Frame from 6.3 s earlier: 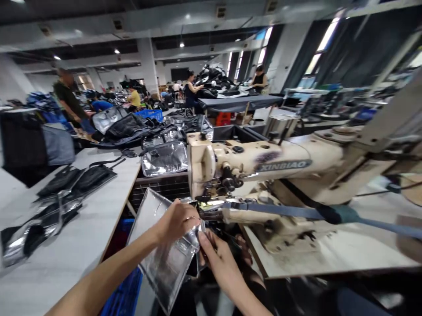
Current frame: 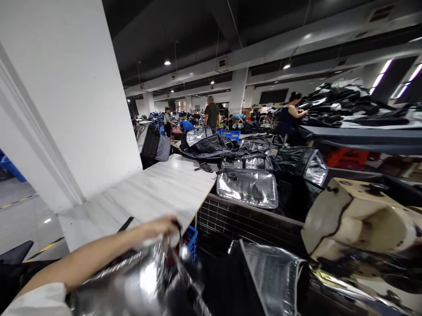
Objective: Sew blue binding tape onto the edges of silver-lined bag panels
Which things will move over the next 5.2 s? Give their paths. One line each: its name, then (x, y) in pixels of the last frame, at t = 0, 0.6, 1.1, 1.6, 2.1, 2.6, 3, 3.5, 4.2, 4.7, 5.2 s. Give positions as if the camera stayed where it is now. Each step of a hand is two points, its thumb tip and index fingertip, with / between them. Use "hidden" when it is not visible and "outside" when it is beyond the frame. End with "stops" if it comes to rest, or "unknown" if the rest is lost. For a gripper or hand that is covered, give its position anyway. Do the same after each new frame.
silver-lined black bag panel: (264, 276) (264, 276) (226, 246) (255, 309) (257, 302) (257, 302) (252, 293) (248, 298) (246, 291) (234, 276) (204, 290)
thread snips: hidden hidden hidden outside (358, 309) (360, 309) (366, 303) (330, 307) (292, 311) hidden hidden

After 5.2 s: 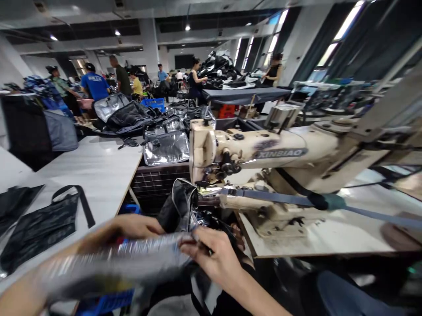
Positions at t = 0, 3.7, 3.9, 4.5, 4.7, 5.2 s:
silver-lined black bag panel with strap: (38, 226) (150, 218) (162, 201) (187, 218) (186, 214) (186, 211)
thread snips: hidden (143, 225) (181, 220) (210, 210) (213, 208) (215, 203)
right hand: (186, 241)/(189, 250) (125, 227)/(126, 222) (163, 213)/(166, 219) (199, 202)/(201, 220) (201, 199)/(201, 217) (202, 196)/(201, 213)

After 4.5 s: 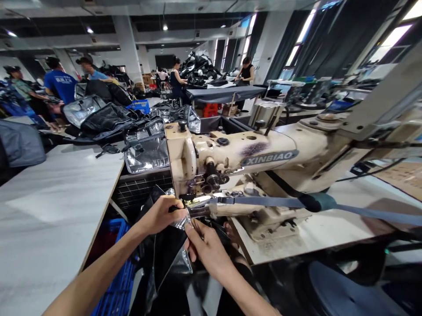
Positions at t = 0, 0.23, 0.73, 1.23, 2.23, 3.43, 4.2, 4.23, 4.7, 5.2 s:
silver-lined black bag panel with strap: (170, 248) (170, 242) (170, 238) (167, 239) outside (161, 248) (160, 242) (160, 243) (154, 235) (149, 233)
thread snips: (198, 230) (201, 226) (203, 219) (206, 216) hidden (202, 222) (198, 228) (196, 231) (180, 224) (175, 219)
left hand: (187, 212)/(182, 216) (187, 209)/(181, 214) (187, 206)/(182, 211) (181, 192)/(178, 197) outside (186, 208)/(177, 218) (175, 193)/(173, 197) (175, 192)/(173, 197) (172, 187)/(171, 192) (163, 189)/(165, 192)
right hand: (185, 222)/(189, 242) (186, 217)/(189, 238) (188, 212)/(188, 232) (188, 209)/(187, 226) (153, 299)/(138, 278) (187, 214)/(192, 234) (187, 224)/(191, 225) (187, 226)/(190, 224) (181, 211)/(172, 220) (176, 207)/(173, 215)

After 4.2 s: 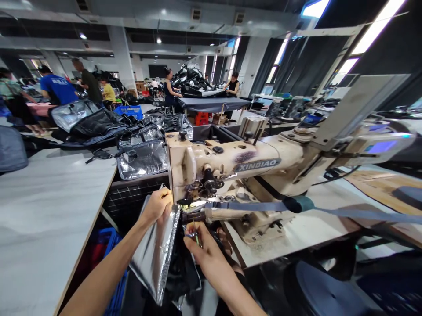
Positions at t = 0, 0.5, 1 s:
silver-lined black bag panel with strap: (157, 250) (151, 242) (146, 241)
thread snips: (194, 235) (178, 230) (172, 225)
left hand: (171, 198)/(169, 203) (168, 193)/(167, 198) (160, 195)/(161, 198)
right hand: (186, 231)/(188, 229) (179, 217)/(169, 226) (174, 213)/(170, 221)

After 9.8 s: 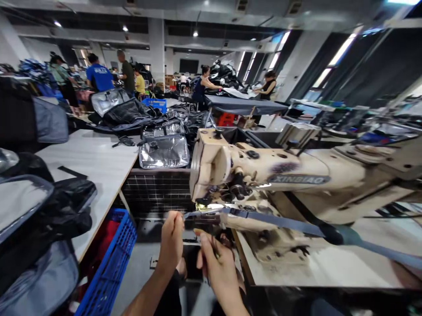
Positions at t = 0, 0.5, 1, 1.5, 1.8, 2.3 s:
thread snips: (208, 241) (215, 240) (203, 215) (203, 233) (208, 233) (208, 229)
left hand: (178, 213)/(182, 222) (193, 211)/(192, 215) unknown
right hand: (206, 236)/(198, 236) (206, 231)/(200, 219) (196, 212)/(211, 189) (196, 228)/(199, 209) (199, 224)/(192, 235) (193, 218)/(191, 235)

